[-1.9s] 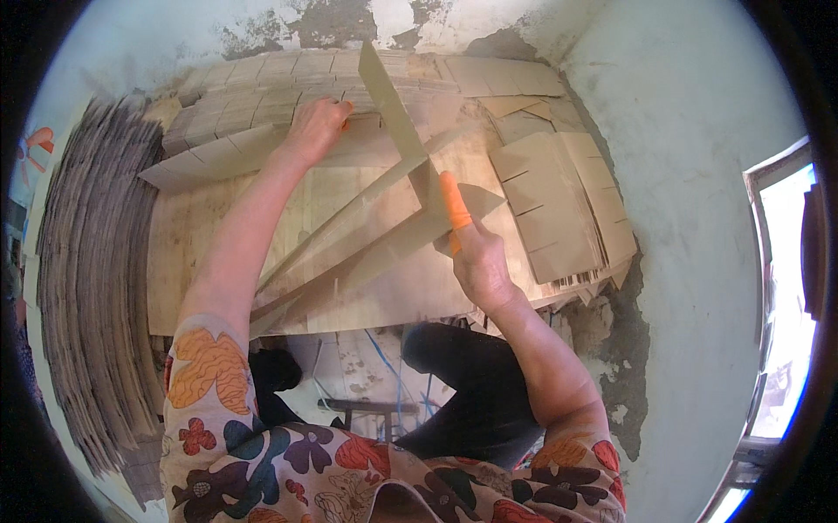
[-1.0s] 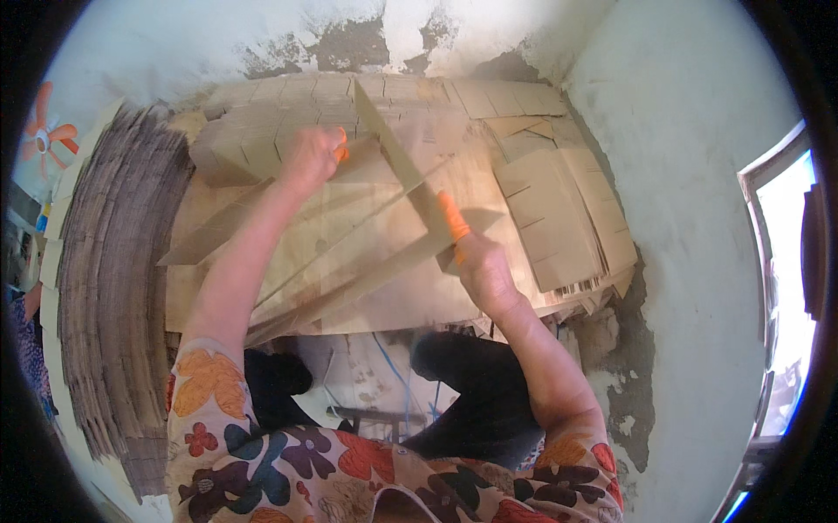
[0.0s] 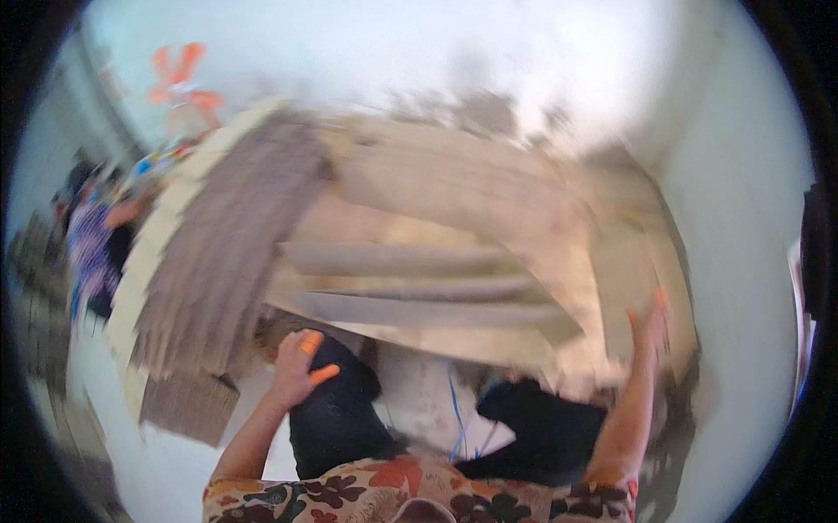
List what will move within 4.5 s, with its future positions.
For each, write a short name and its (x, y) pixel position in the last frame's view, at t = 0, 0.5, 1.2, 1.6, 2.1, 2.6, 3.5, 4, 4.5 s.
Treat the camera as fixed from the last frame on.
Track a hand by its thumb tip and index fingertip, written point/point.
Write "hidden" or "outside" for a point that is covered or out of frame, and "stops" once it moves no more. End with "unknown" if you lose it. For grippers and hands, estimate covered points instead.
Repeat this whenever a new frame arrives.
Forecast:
long slotted cardboard strip: (399, 259) (399, 259) (399, 259) (399, 259) (399, 259) (399, 259) (399, 259) (377, 252) (382, 258)
short slotted cardboard strip: (626, 288) (629, 295) (616, 262) (529, 266) (523, 268) (531, 263) (519, 269) (514, 269) (509, 283)
left hand: (339, 364)/(322, 332) (336, 360)/(323, 333) (332, 355)/(321, 330) (400, 316)/(400, 293) (420, 317)/(413, 308) (426, 317)/(423, 309) (431, 317)/(430, 307) (434, 246)/(433, 237) (433, 249)/(430, 244)
right hand: (636, 318)/(661, 294) (643, 333)/(667, 311) (651, 274)/(664, 245) (572, 289)/(566, 248) (570, 289)/(565, 255) (569, 291)/(564, 248) (554, 293)/(546, 257) (555, 299)/(545, 264) (531, 300)/(518, 270)

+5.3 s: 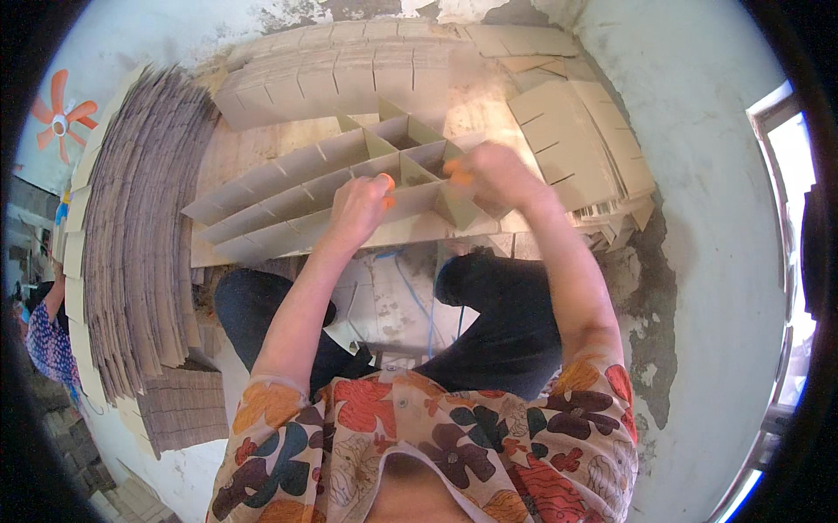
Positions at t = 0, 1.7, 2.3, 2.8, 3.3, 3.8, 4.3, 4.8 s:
cardboard divider grid: (347, 180) (314, 196) (321, 193) (328, 188) (313, 193) (313, 199) (313, 199) (307, 196)
short slotted cardboard strip: (563, 144) (378, 129) (348, 146) (345, 158) (358, 186) (358, 186) (358, 186) hidden
short slotted cardboard strip: hidden hidden (542, 145) (542, 145) (542, 145) (560, 141) (583, 95) (271, 176)
left hand: (390, 200)/(385, 188) (356, 226)/(348, 204) (355, 217)/(351, 216) (356, 211)/(353, 205) (323, 232)/(306, 205) (256, 278)/(227, 258) (255, 266)/(230, 252) (319, 226)/(312, 212)
right hand: (471, 170)/(468, 164) (476, 159)/(473, 103) (428, 178)/(408, 143) (410, 188)/(391, 161) (500, 121)/(502, 107) (582, 181)/(599, 146) (600, 121)/(611, 118) (370, 180)/(344, 132)

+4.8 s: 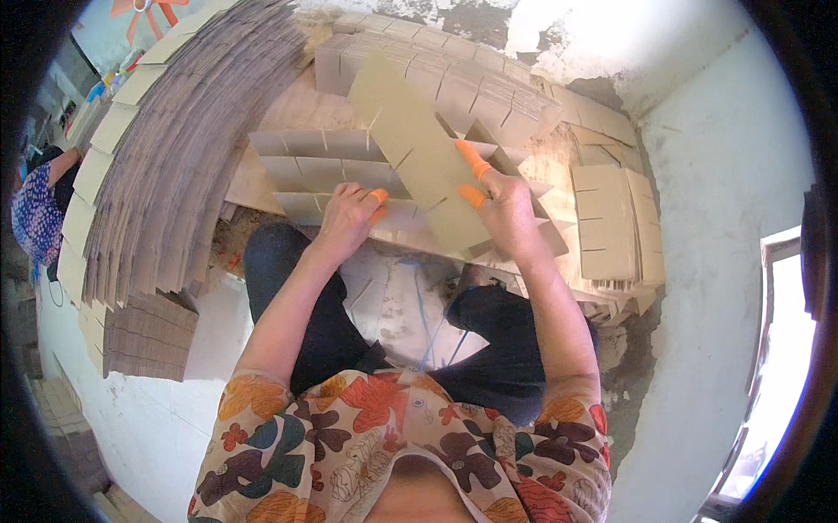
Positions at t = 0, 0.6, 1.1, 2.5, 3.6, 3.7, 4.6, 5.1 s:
cardboard divider grid: (393, 180) (391, 181) (399, 186) (440, 186) (411, 190) (411, 191) (411, 178) (436, 183)
short slotted cardboard strip: (419, 150) (410, 151) (399, 159) (446, 199) hidden hidden hidden hidden
short slotted cardboard strip: (605, 222) (605, 222) (605, 222) (608, 220) (367, 146) (363, 152) (349, 171) (396, 178)
left hand: (383, 212)/(383, 197) (383, 211)/(380, 202) (387, 212)/(386, 203) (314, 212)/(310, 181) (338, 216)/(335, 207) (340, 215)/(336, 207) (338, 211)/(334, 205) (313, 219)/(300, 185)
right hand: (465, 191)/(464, 142) (448, 186)/(442, 144) (440, 187)/(431, 164) (605, 254)/(628, 242) (415, 183)/(400, 127) (407, 184)/(389, 132) (381, 203)/(373, 189) (580, 186)/(595, 168)

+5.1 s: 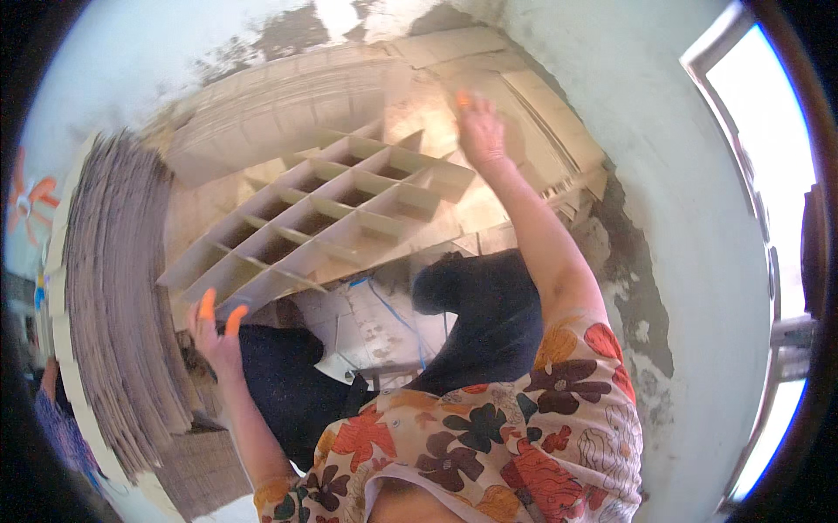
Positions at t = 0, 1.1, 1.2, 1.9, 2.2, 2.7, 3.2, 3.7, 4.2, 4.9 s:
cardboard divider grid: (318, 213) (291, 236) (290, 231) (288, 228) (288, 233) (289, 232) (298, 231) (85, 233) (49, 347) (49, 291)
short slotted cardboard strip: (530, 131) (231, 222) (220, 234) (208, 269) (224, 272) (237, 285) hidden hidden hidden hidden
short slotted cardboard strip: hidden (499, 144) (499, 144) (499, 144) (499, 144) (499, 144) (499, 144) (499, 144) (499, 144) (510, 126)
left hand: (239, 311)/(210, 292) (237, 305)/(221, 297) (235, 305)/(227, 300) (238, 305)/(232, 302) (240, 304)/(233, 299) (243, 311)/(208, 286) (236, 249)/(229, 220) (90, 326)/(73, 315) (83, 347)/(72, 353) (258, 331)/(241, 319)
right hand: (457, 125)/(461, 99) (275, 231)/(230, 191) (266, 255)/(229, 220) (232, 275)/(226, 269) (252, 283)/(249, 278) (259, 194)/(267, 163) (361, 230)/(362, 213) (407, 120)/(399, 77) (531, 148)/(540, 122) (557, 162)/(570, 149)

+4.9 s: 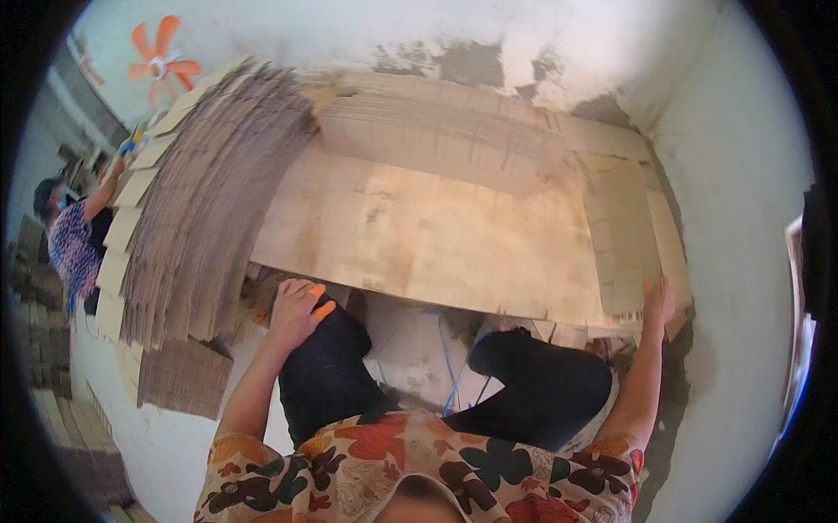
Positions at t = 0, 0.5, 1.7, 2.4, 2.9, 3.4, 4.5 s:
short slotted cardboard strip: (626, 238) (486, 160) (533, 138) (528, 141) (520, 137) (521, 140) (524, 154)
long slotted cardboard strip: hidden hidden (437, 144) (477, 220) (475, 218) (475, 221) (477, 235)
long slotted cardboard strip: hidden hidden hidden (425, 142) (419, 151) (418, 158) (471, 193)
left hand: (329, 306)/(320, 288) (449, 192)/(453, 184) (488, 177)/(490, 176) (482, 157)/(478, 136) (475, 152)/(477, 149) (485, 157)/(485, 153) (474, 158)/(473, 132)
right hand: (649, 286)/(665, 279) (533, 234)/(539, 214) (542, 192)/(558, 153) (543, 217)/(550, 172) (540, 217)/(544, 173) (539, 220)/(543, 172) (540, 237)/(542, 190)

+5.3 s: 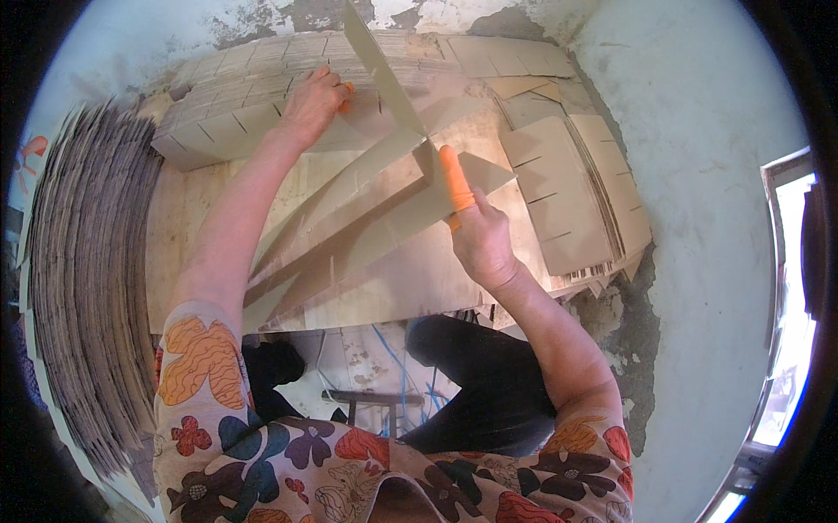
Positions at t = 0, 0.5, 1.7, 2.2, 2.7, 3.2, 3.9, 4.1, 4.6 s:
short slotted cardboard strip: (403, 111) (406, 115) (403, 158) (407, 183) (434, 227) (449, 237) (449, 237) (449, 237) hidden
long slotted cardboard strip: (373, 235) (373, 236) (359, 297) (356, 299) (350, 292) (364, 283) (359, 293) (336, 306) (324, 307)
long slotted cardboard strip: (340, 190) (342, 194) (335, 226) (329, 237) (336, 255) (333, 243) stops
long slotted cardboard strip: (268, 120) (267, 130) (249, 176) (251, 187) (280, 230) (264, 230) stops
short slotted cardboard strip: (557, 196) (557, 196) (557, 196) (557, 196) (557, 196) (553, 186) (613, 139) (461, 176) (419, 206)
left hand: (344, 102)/(343, 98) (337, 102)/(339, 91) (329, 115)/(324, 108) (331, 134)/(328, 126) (308, 204)/(299, 181) (266, 316)/(257, 307) (298, 323)/(283, 303) (307, 315)/(290, 311) (309, 314)/(292, 309)
right hand: (459, 218)/(451, 158) (456, 217)/(450, 158) (468, 264)/(454, 201) (461, 263)/(442, 205) (490, 249)/(477, 214) (578, 228)/(598, 214) (633, 189)/(643, 173) (551, 233)/(560, 186) (491, 259)/(481, 212)

